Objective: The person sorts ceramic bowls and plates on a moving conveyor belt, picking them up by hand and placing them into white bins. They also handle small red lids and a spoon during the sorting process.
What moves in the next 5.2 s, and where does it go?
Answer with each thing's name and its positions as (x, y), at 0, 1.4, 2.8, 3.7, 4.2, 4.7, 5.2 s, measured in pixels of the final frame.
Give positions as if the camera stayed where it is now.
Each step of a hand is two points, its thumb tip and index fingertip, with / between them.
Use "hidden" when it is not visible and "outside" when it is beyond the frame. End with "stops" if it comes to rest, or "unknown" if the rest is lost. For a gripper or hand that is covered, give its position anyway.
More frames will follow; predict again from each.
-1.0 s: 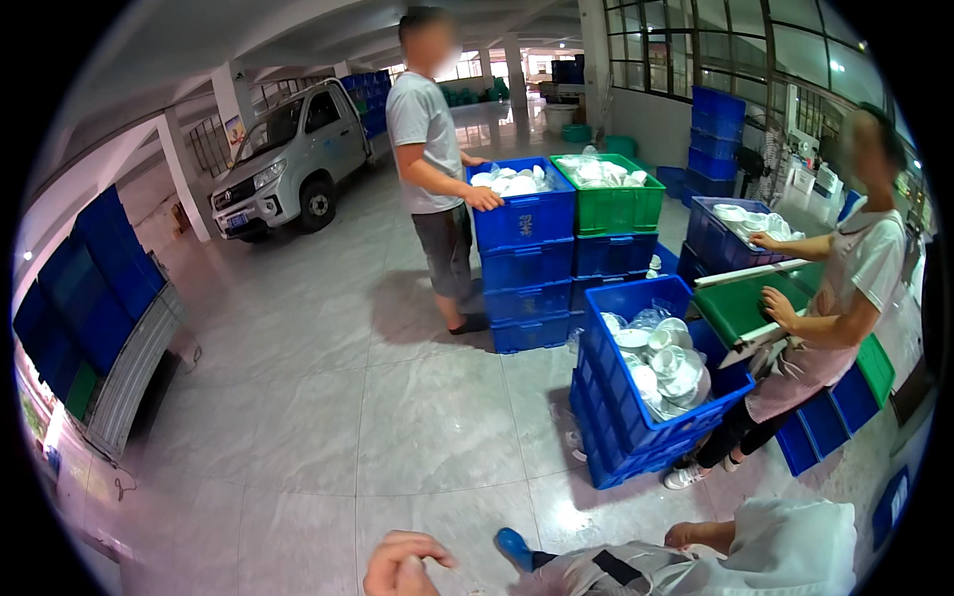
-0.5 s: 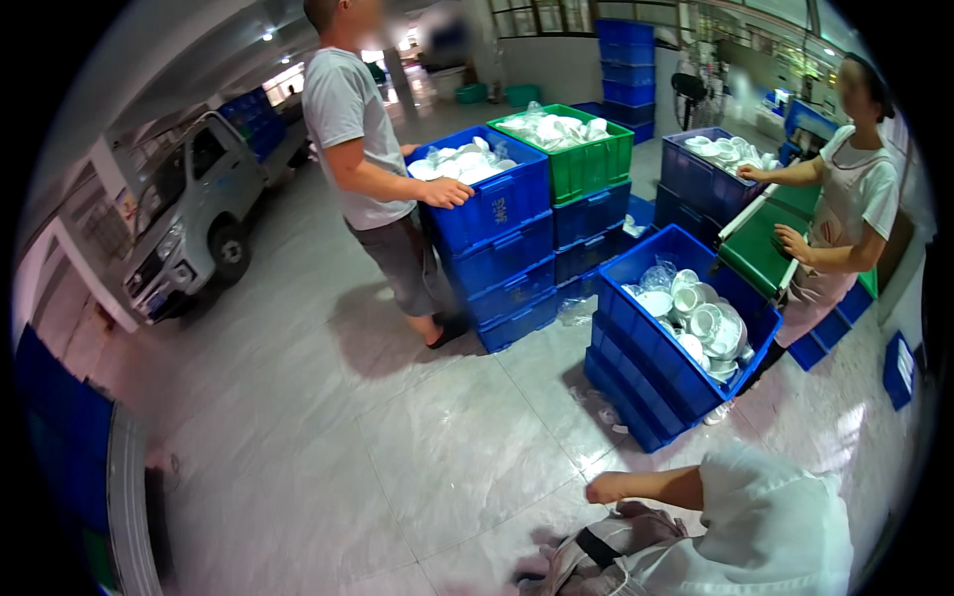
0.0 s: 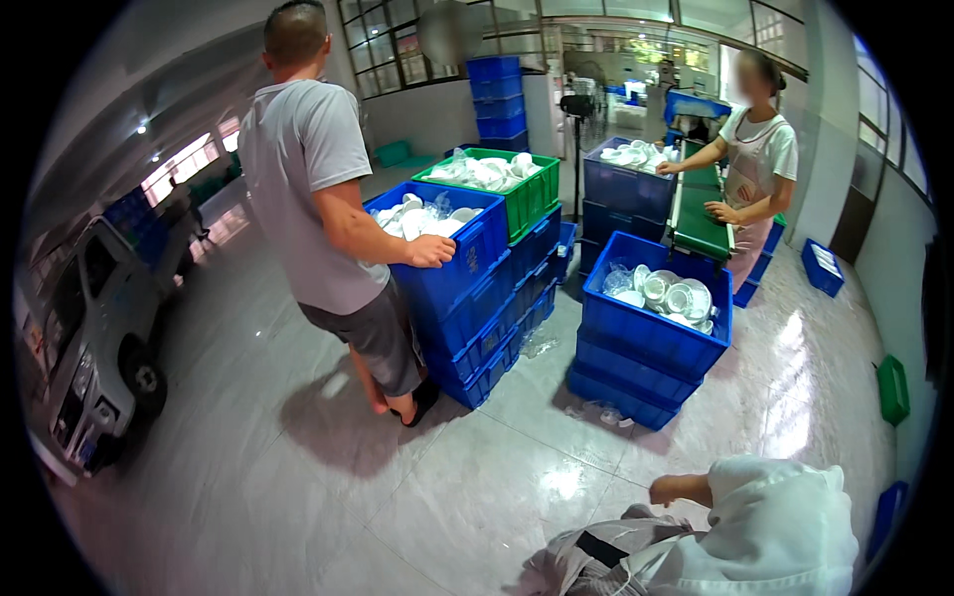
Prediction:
left hand: outside (157, 273)/(164, 274) (254, 269)/(255, 273) (258, 241)/(259, 243) (262, 240)/(263, 242) (258, 221)/(259, 222) (248, 152)/(249, 152)
right hand: (655, 504)/(662, 506) (398, 451)/(403, 452) (331, 302)/(336, 305) (325, 242)/(327, 242) (313, 216)/(315, 218) (312, 216)/(314, 217) (302, 197)/(303, 199)

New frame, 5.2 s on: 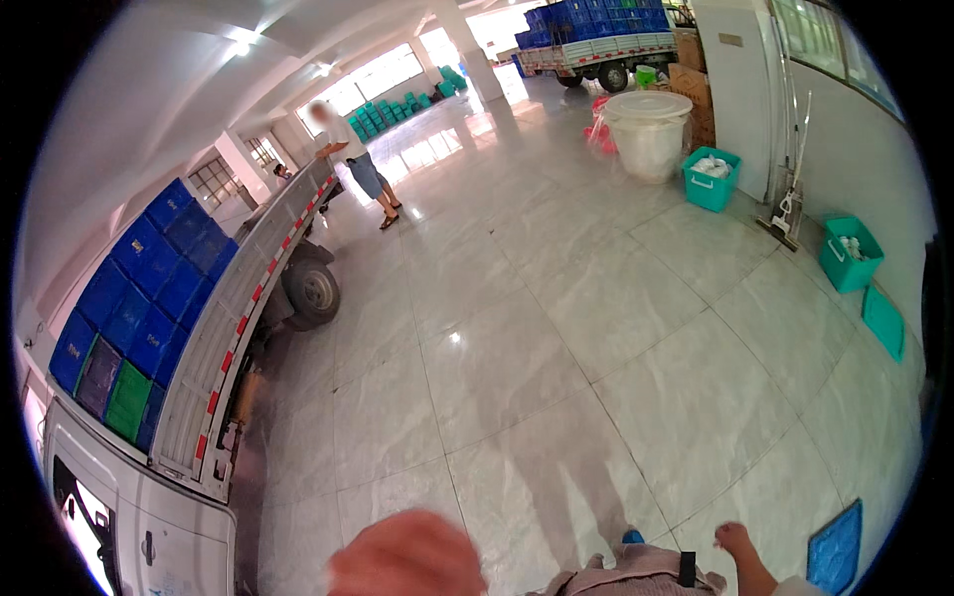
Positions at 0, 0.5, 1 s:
left hand: outside (413, 170)/(426, 174) (481, 84)/(483, 91)
right hand: (723, 540)/(723, 542) (708, 442)/(711, 443) (683, 341)/(686, 345)

